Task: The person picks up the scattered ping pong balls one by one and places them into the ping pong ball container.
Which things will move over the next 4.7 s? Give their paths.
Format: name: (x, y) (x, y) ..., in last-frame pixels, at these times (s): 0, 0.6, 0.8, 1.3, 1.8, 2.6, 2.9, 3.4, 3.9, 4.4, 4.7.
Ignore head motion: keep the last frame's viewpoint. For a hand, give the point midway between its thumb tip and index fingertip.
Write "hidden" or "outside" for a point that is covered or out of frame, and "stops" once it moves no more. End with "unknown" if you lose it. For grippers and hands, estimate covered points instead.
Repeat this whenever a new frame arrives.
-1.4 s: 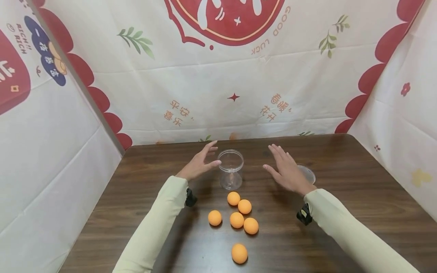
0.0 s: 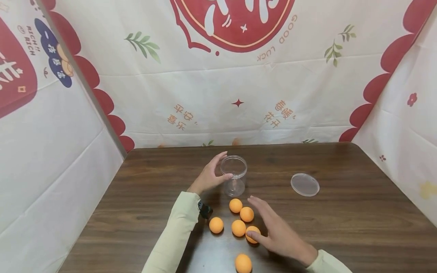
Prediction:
orange ping pong ball: (253, 234) (253, 234) (253, 234) (253, 234) (253, 234) (251, 232) (252, 236) (252, 236) (253, 235) (256, 218) (254, 206)
right hand: (254, 216) (252, 233) (252, 237) (253, 241) (254, 241) (254, 237) (255, 238) (255, 239) (256, 237) (258, 219) (257, 209)

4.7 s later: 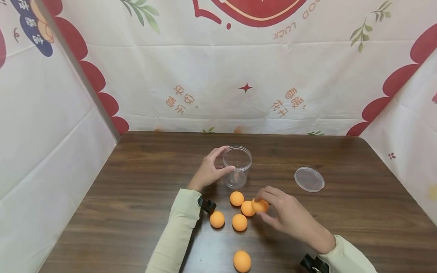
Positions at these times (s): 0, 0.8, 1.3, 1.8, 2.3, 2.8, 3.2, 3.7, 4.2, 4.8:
orange ping pong ball: (260, 205) (257, 181) (252, 171) (249, 162) (246, 158) (244, 158) (244, 159) (239, 171) stops
right hand: (264, 208) (261, 183) (256, 174) (253, 164) (249, 159) (248, 158) (249, 159) (249, 161) (251, 161) (254, 172)

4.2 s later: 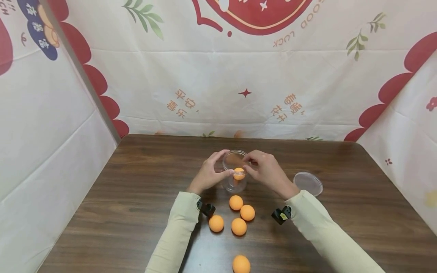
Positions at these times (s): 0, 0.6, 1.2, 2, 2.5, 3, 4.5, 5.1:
orange ping pong ball: (247, 212) (247, 212) (247, 212) (248, 213) (248, 213) (251, 207) (251, 170) (246, 163)
right hand: (251, 165) (254, 175) (252, 193) (252, 210) (252, 212) (255, 207) (256, 170) (251, 162)

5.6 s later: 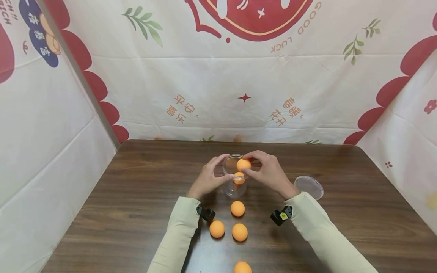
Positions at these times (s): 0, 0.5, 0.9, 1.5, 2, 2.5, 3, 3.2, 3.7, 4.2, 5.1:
orange ping pong ball: (244, 165) (243, 167) (242, 168) (229, 186) stops
right hand: (249, 165) (249, 166) (249, 166) (252, 171) (252, 169) (254, 174) (255, 184) (253, 190) (248, 214) (241, 229) (240, 239)

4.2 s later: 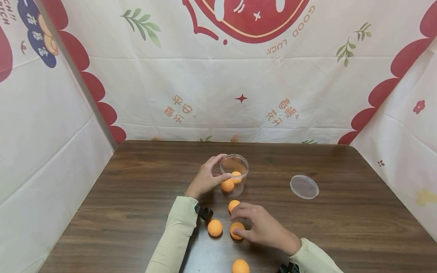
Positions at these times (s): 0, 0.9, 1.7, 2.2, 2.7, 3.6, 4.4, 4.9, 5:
orange ping pong ball: (237, 231) (236, 234) (245, 198) (244, 173) (241, 165) (238, 182) stops
right hand: (239, 227) (238, 237) (247, 201) (246, 174) (243, 164) (241, 165) (248, 170) stops

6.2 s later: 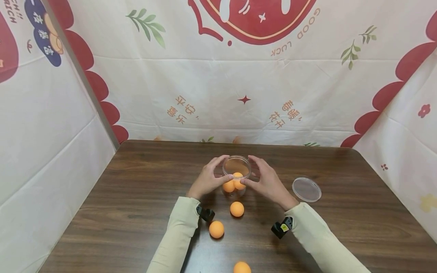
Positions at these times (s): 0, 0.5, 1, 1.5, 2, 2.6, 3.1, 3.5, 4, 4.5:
left hand: (239, 166) (238, 166) (239, 166) (239, 166) (239, 166) (238, 165) (231, 167) (227, 173) (228, 192) (223, 211)

